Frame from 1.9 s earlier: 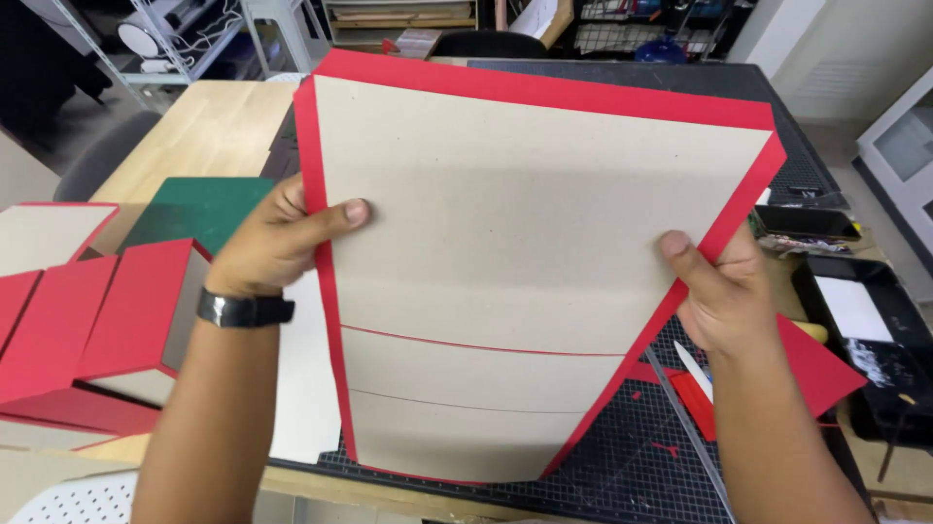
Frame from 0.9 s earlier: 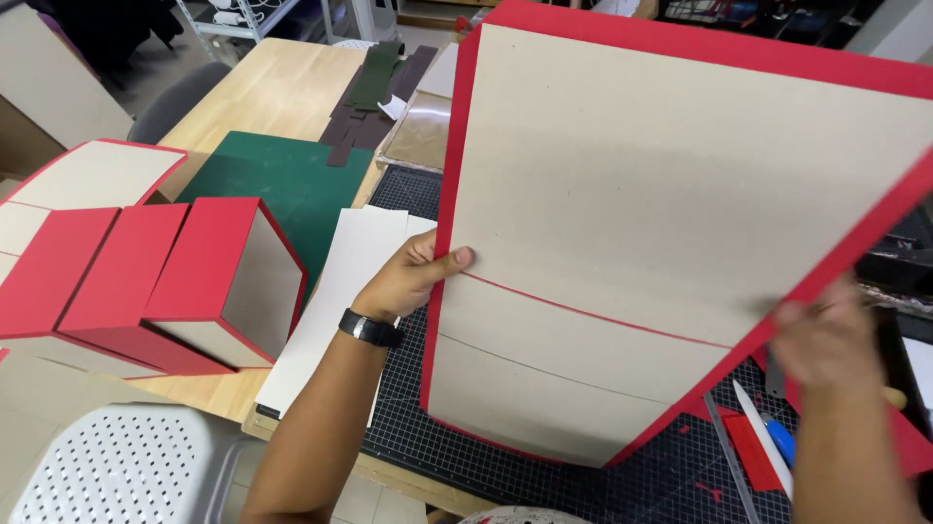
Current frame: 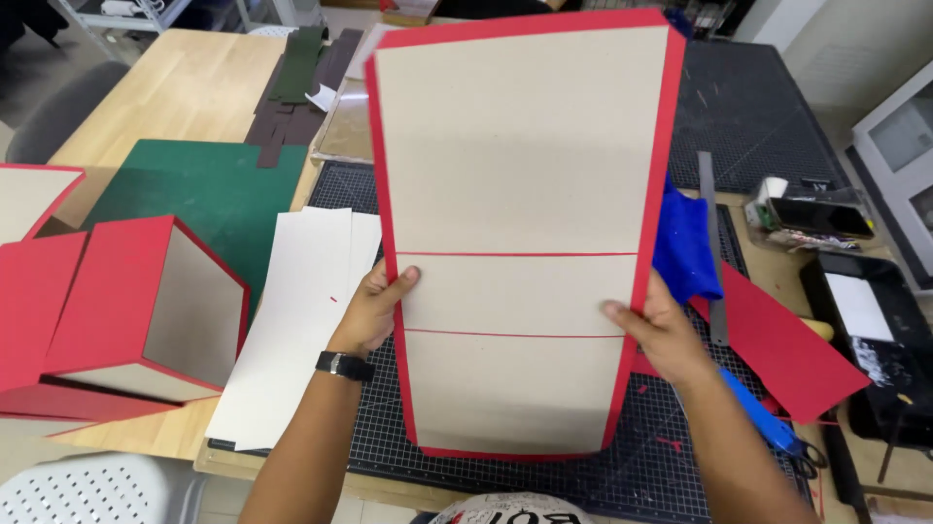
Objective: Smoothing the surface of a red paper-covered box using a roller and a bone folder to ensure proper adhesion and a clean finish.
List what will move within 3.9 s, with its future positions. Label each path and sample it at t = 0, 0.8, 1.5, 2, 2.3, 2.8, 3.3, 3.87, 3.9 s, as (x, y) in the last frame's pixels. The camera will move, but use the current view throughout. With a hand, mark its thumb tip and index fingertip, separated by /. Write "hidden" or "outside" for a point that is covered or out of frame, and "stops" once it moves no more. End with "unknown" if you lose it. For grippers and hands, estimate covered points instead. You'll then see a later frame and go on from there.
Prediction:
red paper-covered cardboard cover: (518, 284) (520, 306) (526, 322) (547, 299) (562, 273) (573, 264) (568, 253) (547, 289) (545, 296)
left hand: (417, 261)/(426, 244) (436, 344)/(432, 330) (443, 356)/(442, 349) (460, 348)/(445, 325) (461, 334)/(448, 303) (463, 322)/(448, 291) (458, 314)/(442, 283) (452, 315)/(449, 299) (451, 319)/(447, 301)
right hand: (607, 305)/(619, 251) (585, 378)/(601, 339) (583, 413)/(618, 380) (607, 411)/(641, 370) (619, 401)/(652, 356) (624, 399)/(670, 353) (618, 385)/(664, 338) (578, 393)/(616, 354) (576, 394)/(614, 357)

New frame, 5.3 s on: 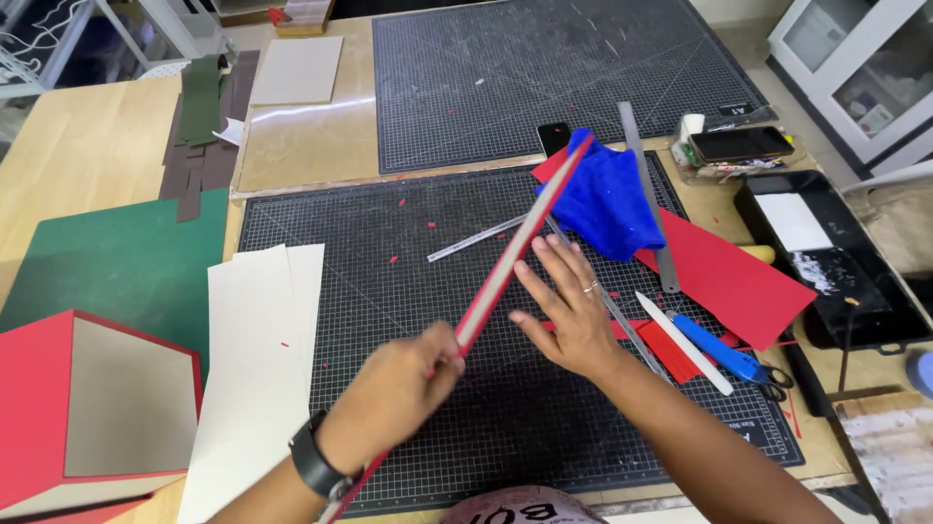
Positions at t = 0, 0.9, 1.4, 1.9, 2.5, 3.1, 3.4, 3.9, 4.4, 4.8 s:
red paper-covered cardboard cover: (474, 320) (530, 334) (544, 320) (550, 315) (546, 317) (539, 342) (533, 347) (501, 393) (483, 434) (472, 453)
orange-red plastic squeegee: (669, 351) (669, 351) (657, 346) (679, 320) (663, 159) (572, 273) (576, 284) (495, 402) (510, 399) (478, 445)
left hand: (454, 371)/(456, 366) (542, 334)/(529, 324) (591, 254)/(580, 248) (597, 258)/(590, 251) (599, 261)/(590, 253) (528, 384)/(524, 371) (532, 379)/(530, 361) (473, 474)/(473, 455) outside outside/(435, 518)
right hand: (511, 313)/(512, 266) (545, 345)/(536, 281) (674, 348)/(680, 335) (695, 334)/(696, 324) (672, 183)/(666, 145) (586, 304)/(576, 253) (587, 312)/(584, 253) (510, 433)/(493, 370) (514, 425)/(515, 357) (491, 475)/(486, 407)

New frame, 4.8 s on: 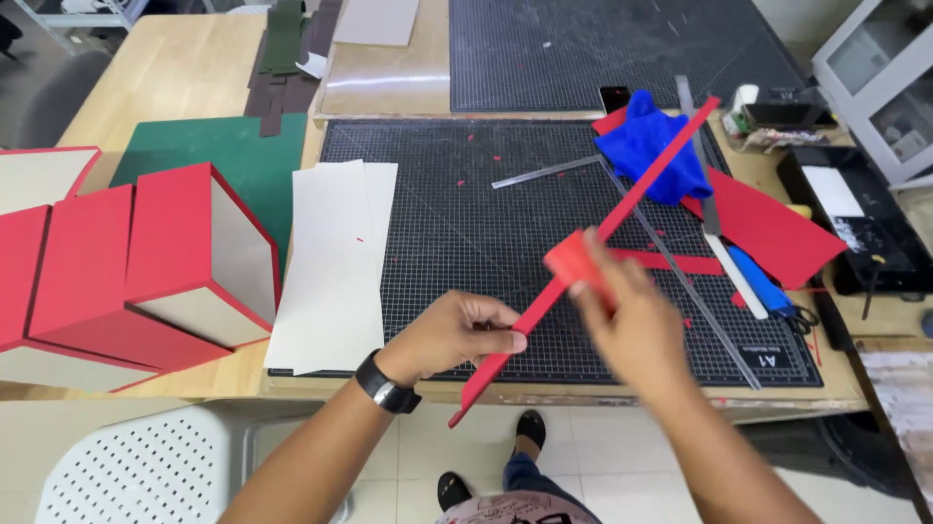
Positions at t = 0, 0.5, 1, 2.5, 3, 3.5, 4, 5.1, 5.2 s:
red paper-covered cardboard cover: (569, 274) (577, 262) (566, 267) (564, 284) (606, 218) (576, 270) (588, 269) (597, 246) (589, 251)
orange-red plastic squeegee: (577, 263) (541, 290) (545, 290) (656, 345) (656, 345) (656, 345) (650, 326) (718, 95) (692, 114)
left hand: (521, 343)/(528, 330) (501, 347)/(505, 339) (470, 410)/(497, 373) (471, 383)/(479, 357) (439, 436)/(417, 372) (246, 346)/(223, 297) (634, 235)/(626, 204) (635, 206)/(627, 204) (632, 205)/(622, 204)
right hand: (583, 291)/(587, 233) (545, 315)/(547, 254) (548, 310)/(556, 251) (583, 322)/(579, 320) (663, 206)/(644, 183) (553, 286)/(549, 246) (635, 312)/(653, 283) (725, 111)/(743, 69) (698, 134)/(710, 93)

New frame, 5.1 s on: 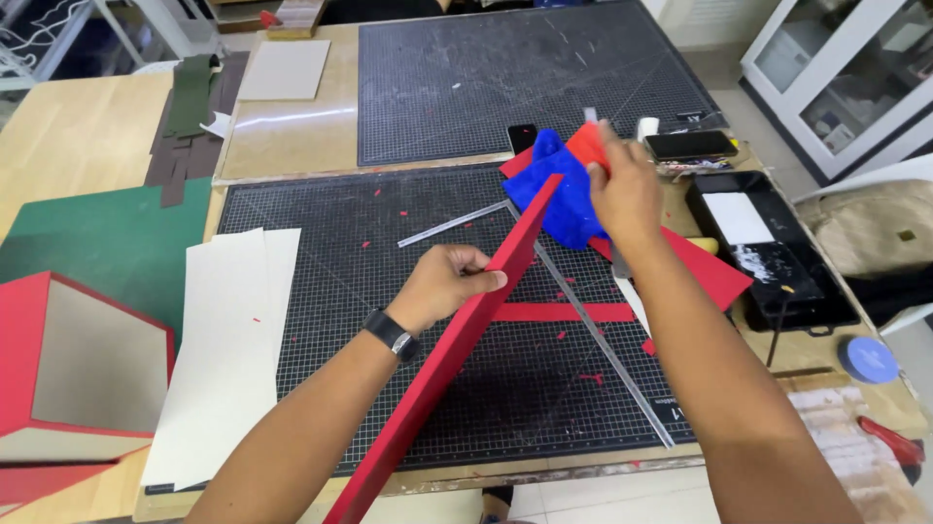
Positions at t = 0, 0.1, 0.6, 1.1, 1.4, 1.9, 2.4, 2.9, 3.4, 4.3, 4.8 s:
red paper-covered cardboard cover: (466, 327) (459, 333) (452, 349) (423, 378) (413, 372) (406, 395) (379, 432) (389, 419) (414, 396) (532, 336) (516, 313)
orange-red plastic squeegee: (588, 147) (561, 170) (529, 212) (480, 281) (399, 380) (398, 380) (383, 411) (320, 511) outside hidden hidden
left hand: (501, 281)/(498, 277) (499, 280)/(494, 276) (495, 309)/(487, 299) (429, 382)/(431, 366) (362, 467)/(372, 446) (336, 517)/(348, 492) outside/(320, 517) outside outside outside/(604, 446) (488, 297)/(471, 251)
right hand: (594, 165)/(602, 123) (566, 193)/(569, 152) (531, 235)/(533, 186) (484, 307)/(483, 253) (409, 417)/(395, 357) (404, 417)/(395, 358) (385, 450)/(384, 381) outside/(320, 484) outside (585, 371)/(575, 298) (626, 390)/(591, 331)

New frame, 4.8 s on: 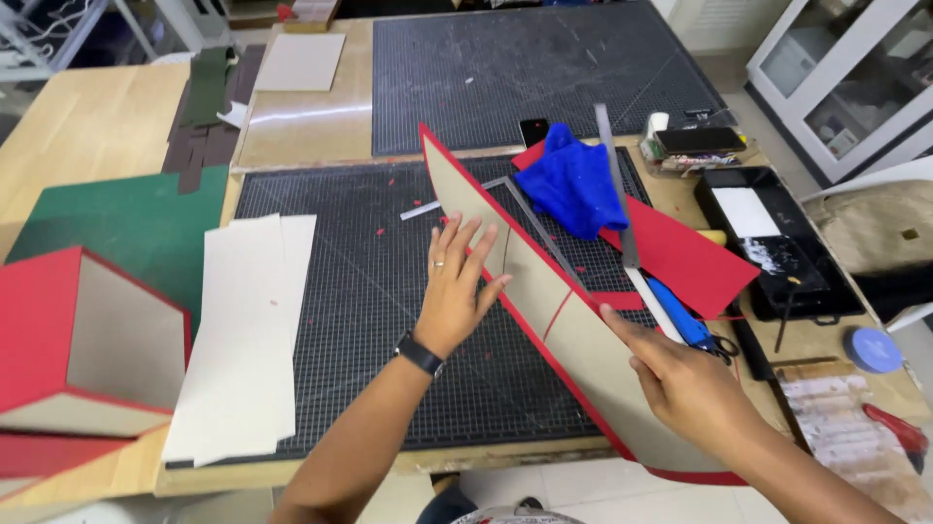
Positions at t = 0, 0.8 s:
red paper-covered cardboard cover: (536, 291) (433, 272)
left hand: (509, 276)/(495, 229) (420, 238)/(420, 229)
right hand: (643, 366)/(609, 309) (592, 406)/(529, 335)

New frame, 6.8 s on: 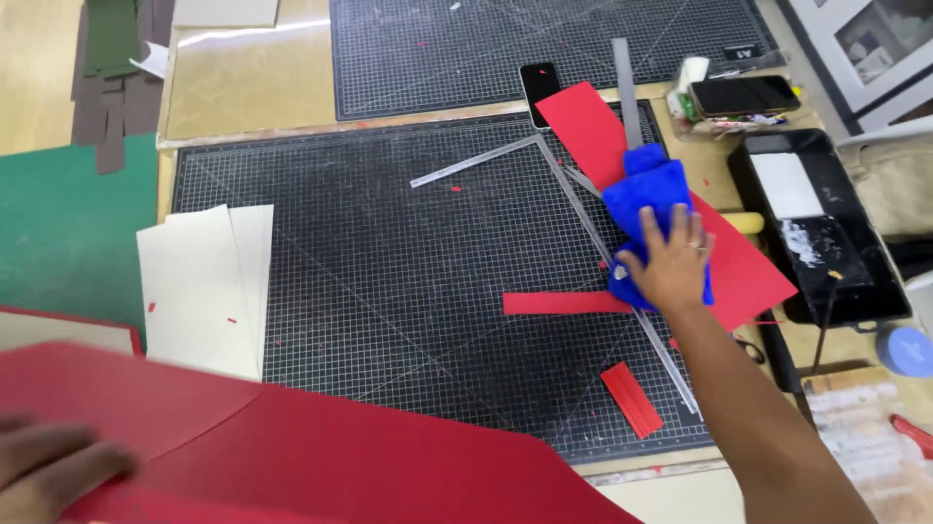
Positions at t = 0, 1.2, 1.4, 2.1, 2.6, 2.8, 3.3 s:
red paper-covered cardboard cover: hidden (363, 369) (453, 341) (453, 350) (429, 301) (429, 287) (479, 290)
L-shaped metal ruler: (595, 236) (595, 236) (595, 236) (595, 236) (553, 170) (549, 179) (550, 210)
red paper offcut sheet: (700, 233) (714, 256) stops
right hand: (621, 257)/(638, 216) (605, 370)/(600, 336) (685, 340)/(654, 305) (541, 300)/(527, 279) (449, 197)/(452, 177) (455, 179)/(456, 148) (603, 387)/(596, 298)

